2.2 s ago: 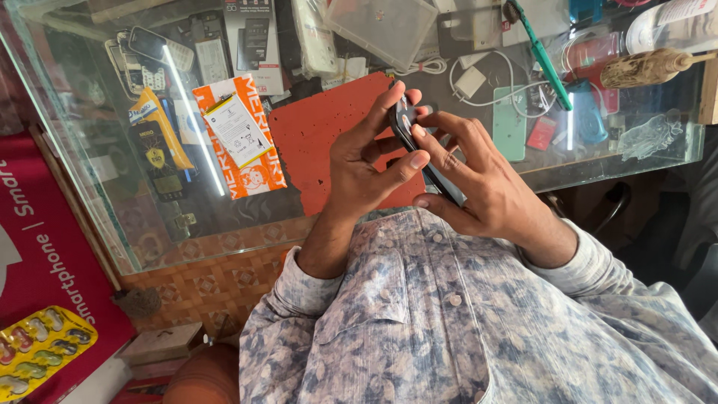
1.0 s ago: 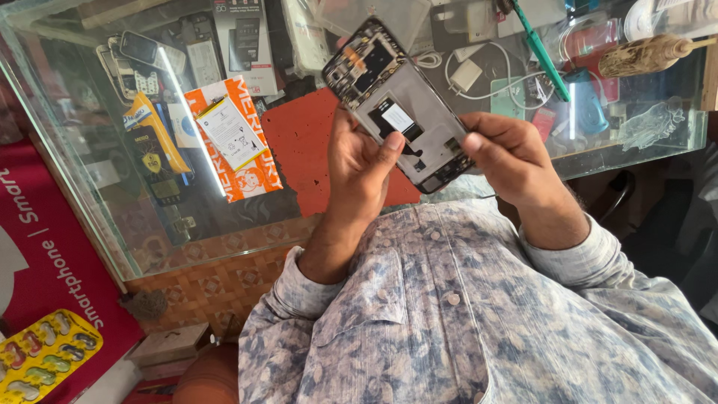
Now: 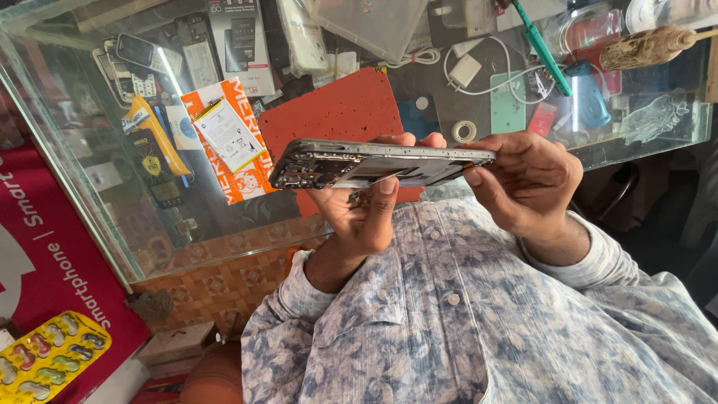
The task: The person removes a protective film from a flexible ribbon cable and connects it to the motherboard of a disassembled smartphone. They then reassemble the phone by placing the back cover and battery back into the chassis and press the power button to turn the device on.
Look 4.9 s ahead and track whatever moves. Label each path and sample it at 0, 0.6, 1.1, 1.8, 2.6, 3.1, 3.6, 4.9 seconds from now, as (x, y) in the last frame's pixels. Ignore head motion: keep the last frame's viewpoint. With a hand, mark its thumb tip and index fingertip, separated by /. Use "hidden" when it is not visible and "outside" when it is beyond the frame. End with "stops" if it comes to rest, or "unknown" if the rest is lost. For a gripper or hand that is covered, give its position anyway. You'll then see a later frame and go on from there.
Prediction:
disassembled black smartphone: (381, 163) (382, 191) (383, 215) (353, 160) (399, 171) (415, 199) (425, 209) (252, 194)
white battery with yellow edges: (229, 135) (229, 135) (229, 135) (229, 135) (229, 135) (229, 135) (229, 135) (233, 106)
left hand: (390, 180)/(361, 139) (394, 197)/(348, 170) (402, 224)/(341, 198) (345, 177)/(333, 126) (397, 198)/(382, 154) (399, 213)/(394, 185) (396, 227)/(409, 197) (206, 199)/(210, 162)
right hand: (477, 165)/(477, 143) (477, 178)/(476, 162) (481, 190)/(483, 169) (397, 159)/(403, 112) (402, 179)/(413, 167) (411, 207)/(435, 163) (415, 227)/(424, 178) (241, 139)/(259, 94)

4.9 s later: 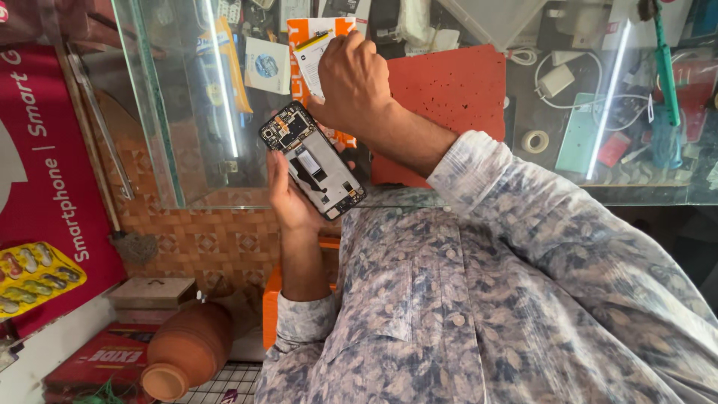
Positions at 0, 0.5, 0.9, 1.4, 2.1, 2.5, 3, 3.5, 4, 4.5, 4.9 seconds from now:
disassembled black smartphone: (313, 160) (319, 150) (425, 123) (461, 129) (454, 120) (460, 123) (460, 122) (454, 124) (455, 117) (458, 121) (495, 145)
white battery with yellow edges: (317, 65) (356, 45) (462, 156) (481, 168) (475, 159) (482, 162) (482, 161) (482, 160) (496, 151) (479, 145) (513, 173)
left hand: (269, 153)/(280, 116) (268, 151)/(287, 108) (408, 141)/(392, 72) (473, 132)/(454, 66) (466, 121)/(460, 66) (440, 101)/(475, 72) (421, 94)/(483, 88) (416, 95)/(472, 85) (418, 93)/(472, 79) (432, 98)/(465, 70) (501, 146)/(500, 106)
right hand: (311, 101)/(345, 59) (351, 89)/(377, 25) (440, 196)/(465, 140) (475, 210)/(479, 162) (482, 198)/(493, 168) (482, 205)/(493, 183) (481, 204)/(493, 188) (492, 200)/(499, 186) (499, 193)/(509, 184) (496, 189)/(492, 176) (544, 150)/(567, 99)

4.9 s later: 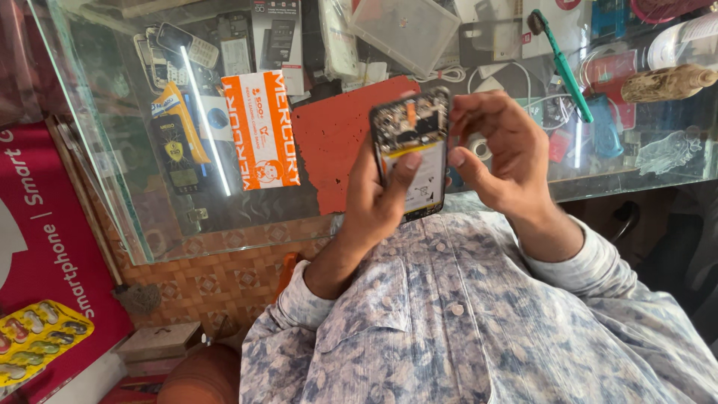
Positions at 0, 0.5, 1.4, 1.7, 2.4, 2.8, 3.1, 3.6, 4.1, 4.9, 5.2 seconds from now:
disassembled black smartphone: (411, 154) (435, 156) (418, 150) (388, 132) (407, 154) stops
white battery with yellow edges: (417, 177) (434, 186) (422, 173) (396, 132) hidden hidden hidden hidden hidden hidden hidden
left hand: (413, 155)/(410, 119) (435, 175)/(432, 147) (385, 148)/(416, 103) (346, 114)/(388, 84) (393, 128)/(390, 123) (398, 128)/(393, 126) stops
right hand: (453, 152)/(463, 106) (450, 155)/(459, 135) (435, 158)/(459, 99) (420, 191)/(406, 148) (426, 152)/(424, 153) (428, 156)/(426, 157) (429, 160)/(428, 159) stops

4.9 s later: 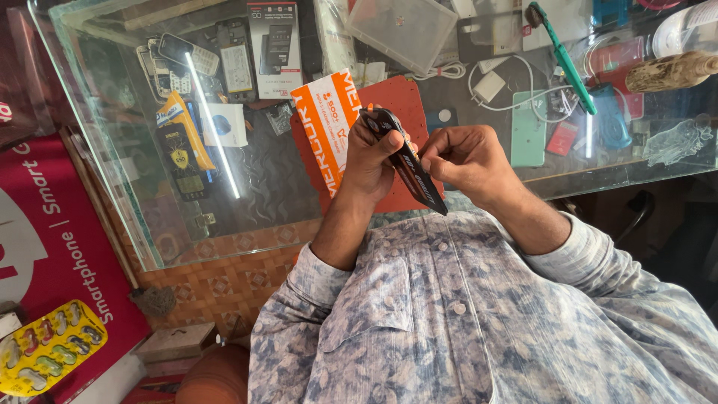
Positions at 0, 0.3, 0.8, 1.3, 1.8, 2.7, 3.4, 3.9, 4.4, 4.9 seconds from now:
disassembled black smartphone: (407, 160) (407, 160) (407, 161) (408, 161) (408, 161) (374, 157) (390, 144) (382, 142) (377, 135) (370, 132)
orange and white Mercury packet: (334, 134) (334, 134) (334, 134) (334, 134) (334, 134) (334, 134) (362, 150) (367, 121) stops
left hand: (397, 136)/(392, 128) (397, 135)/(393, 127) (398, 135)/(393, 127) (397, 135)/(393, 127) (399, 133)/(395, 130) (355, 137)/(343, 121) (358, 158)/(346, 136) (360, 141)/(351, 122) (355, 136)/(348, 117) (346, 131)/(340, 113)
right hand: (429, 164)/(429, 165) (428, 165)/(428, 165) (428, 165)/(427, 165) (428, 166)/(428, 166) (433, 164)/(430, 163) (393, 155)/(388, 145) (404, 140)/(404, 135) (393, 142)/(404, 124) (391, 140)/(413, 124) (440, 269)/(392, 250)

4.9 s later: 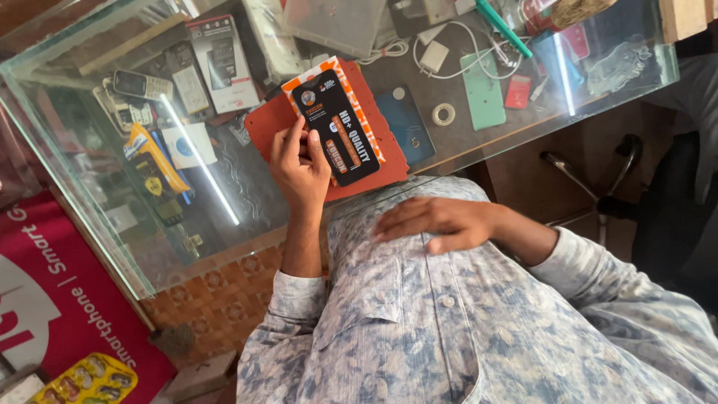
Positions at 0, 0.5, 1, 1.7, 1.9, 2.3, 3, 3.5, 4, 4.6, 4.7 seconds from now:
disassembled black smartphone: (337, 128) (332, 130) (326, 127) (334, 118) (338, 122) (336, 128) (378, 94) (356, 107) (321, 107) (327, 104) (328, 104)
orange and white Mercury packet: (335, 118) (335, 118) (335, 118) (335, 118) (335, 118) (335, 118) (354, 139) (385, 125) (368, 101) (469, 37) (471, 32)
green toothbrush: (496, 19) (496, 19) (496, 19) (496, 19) (496, 19) (496, 19) (496, 19) (496, 19) (496, 19) (496, 19) outside
left hand: (313, 132)/(303, 116) (307, 134)/(299, 120) (298, 128)/(293, 117) (319, 130)/(303, 112) (323, 132)/(306, 116) (320, 138)/(306, 123) (344, 130)/(315, 106) (349, 104)/(352, 100) (294, 96)/(320, 81) (292, 94)/(327, 73) (292, 94)/(328, 73)
right hand: (428, 246)/(381, 238) (438, 252)/(387, 253) (426, 177)/(427, 165) (341, 135)/(353, 99) (339, 129)/(359, 99) (338, 131)/(355, 111) (384, 91)/(384, 76) (370, 112)/(369, 91) (376, 149)/(369, 86) (511, 24)/outside (513, 15)/outside

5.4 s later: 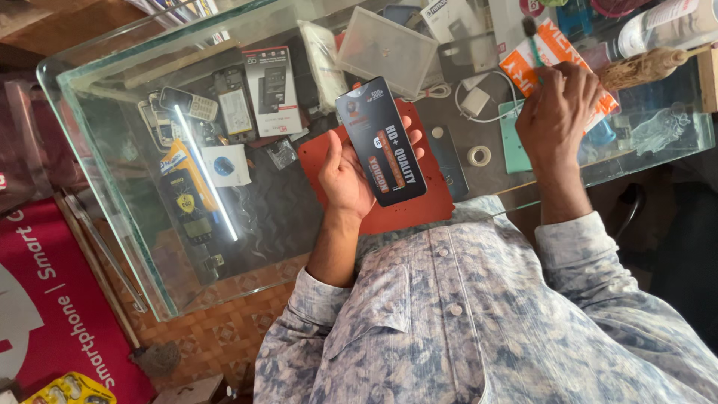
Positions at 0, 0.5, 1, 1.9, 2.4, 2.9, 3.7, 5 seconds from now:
disassembled black smartphone: (381, 141) (383, 146) (405, 160) (408, 178) (406, 184) (410, 187) (406, 157) (395, 168)
orange and white Mercury packet: (558, 76) (543, 93) stops
green toothbrush: (542, 70) (533, 88) stops
left hand: (326, 130)/(386, 109) (342, 123)/(400, 115) (370, 138)/(423, 149) (444, 215)/(416, 154) (447, 219)/(420, 175) (449, 221)/(426, 176) (419, 181)/(394, 144) (392, 158)/(395, 141)
right hand: (542, 93)/(539, 78) (432, 120)/(433, 90) (405, 121)/(404, 106) (464, 206)/(445, 171) (453, 214)/(444, 191) (457, 224)/(447, 195) (436, 196)/(450, 120) (414, 148)/(419, 125)

